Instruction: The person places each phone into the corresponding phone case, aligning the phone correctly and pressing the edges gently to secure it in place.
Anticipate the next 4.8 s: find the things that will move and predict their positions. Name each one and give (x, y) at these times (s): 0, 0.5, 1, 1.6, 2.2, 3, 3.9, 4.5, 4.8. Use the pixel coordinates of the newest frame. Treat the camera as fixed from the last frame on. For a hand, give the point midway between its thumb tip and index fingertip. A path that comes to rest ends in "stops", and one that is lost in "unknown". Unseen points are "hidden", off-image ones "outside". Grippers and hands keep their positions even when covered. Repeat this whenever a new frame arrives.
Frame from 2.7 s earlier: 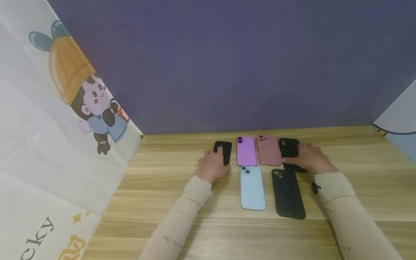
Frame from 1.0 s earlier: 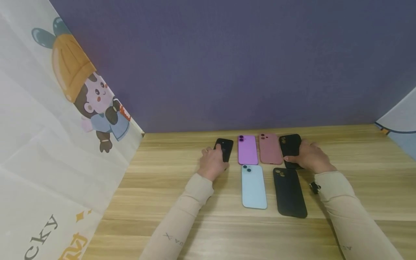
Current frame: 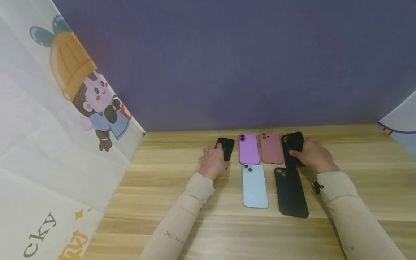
black phone case: (294, 149) (294, 149) (295, 148) (293, 148) (292, 145) (291, 143) (289, 142) (287, 142) (286, 141)
right hand: (303, 145) (301, 152) (303, 147) (303, 147) (303, 145) (303, 143) (300, 142) (298, 141) (296, 140)

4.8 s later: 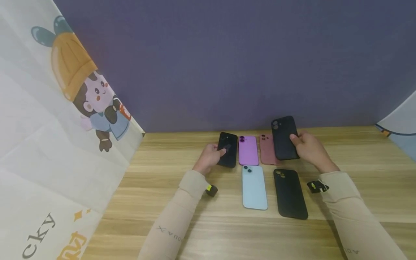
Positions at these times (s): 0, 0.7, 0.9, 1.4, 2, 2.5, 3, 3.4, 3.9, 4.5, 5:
black smartphone: (227, 150) (229, 148) (230, 148) (232, 148) (235, 148) (235, 148) (237, 148) (238, 149) (239, 149) (241, 150) (242, 150)
black phone case: (285, 138) (284, 137) (284, 137) (284, 136) (283, 137) (283, 137) (281, 137) (280, 137) (276, 139) (273, 141) (270, 141)
left hand: (226, 150) (227, 150) (228, 150) (229, 150) (231, 151) (232, 151) (233, 151) (234, 151) (236, 151) stops
right hand: (295, 137) (294, 136) (294, 136) (294, 136) (293, 136) (293, 136) (291, 136) (289, 137) (286, 138) (282, 140) (280, 141)

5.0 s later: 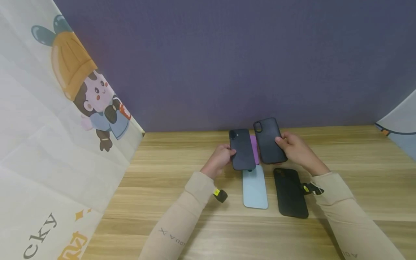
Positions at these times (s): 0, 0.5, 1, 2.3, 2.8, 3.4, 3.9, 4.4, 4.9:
black phone case: (270, 141) (267, 141) (265, 143) (263, 145) (262, 145) (262, 146) (260, 147) stops
right hand: (280, 140) (277, 141) (274, 142) (271, 143) (270, 144) (270, 147) (270, 149) stops

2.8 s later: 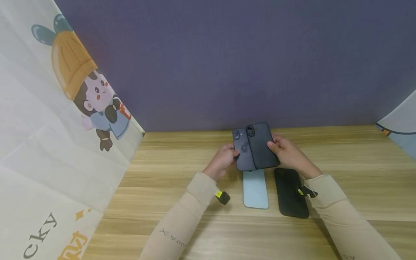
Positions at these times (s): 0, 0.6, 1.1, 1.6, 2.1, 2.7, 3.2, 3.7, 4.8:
black phone case: (263, 145) (262, 146) (261, 147) (260, 148) (259, 149) (257, 149) (256, 150) (256, 150) (253, 154)
right hand: (270, 144) (270, 147) (270, 149) (269, 149) (268, 151) (267, 152) (266, 153) (266, 153) (263, 157)

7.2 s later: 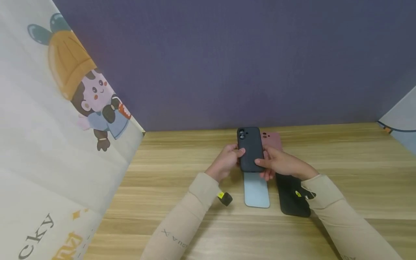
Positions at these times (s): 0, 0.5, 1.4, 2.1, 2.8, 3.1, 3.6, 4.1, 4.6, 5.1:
black phone case: (251, 149) (247, 150) (248, 144) (251, 153) (253, 158) (254, 155) (255, 158) (256, 161) stops
left hand: (249, 150) (245, 151) (244, 137) (246, 142) (251, 145) (251, 143) (254, 147) (257, 150) stops
right hand: (257, 158) (254, 159) (256, 152) (262, 143) (264, 136) (265, 135) (263, 138) stops

